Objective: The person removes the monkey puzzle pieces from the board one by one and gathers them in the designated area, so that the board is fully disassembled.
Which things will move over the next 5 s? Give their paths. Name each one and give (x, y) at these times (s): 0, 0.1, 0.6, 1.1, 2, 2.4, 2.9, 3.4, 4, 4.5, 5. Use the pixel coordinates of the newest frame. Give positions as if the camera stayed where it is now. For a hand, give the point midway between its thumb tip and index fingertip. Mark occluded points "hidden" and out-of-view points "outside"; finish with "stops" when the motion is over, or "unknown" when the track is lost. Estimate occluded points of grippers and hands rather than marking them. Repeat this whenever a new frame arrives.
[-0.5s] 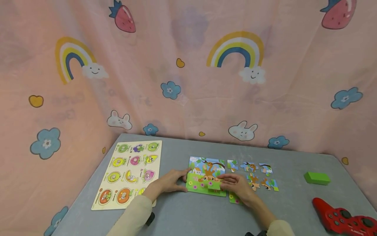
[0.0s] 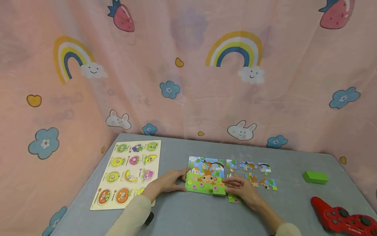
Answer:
green puzzle piece with monkey's chin: (218, 189) (221, 190) (235, 192) (248, 196) (257, 198) stops
right hand: (229, 184) (232, 185) (245, 187) (257, 190) (264, 193) (264, 188) (254, 186) (240, 183) (225, 183) (222, 185) (219, 182)

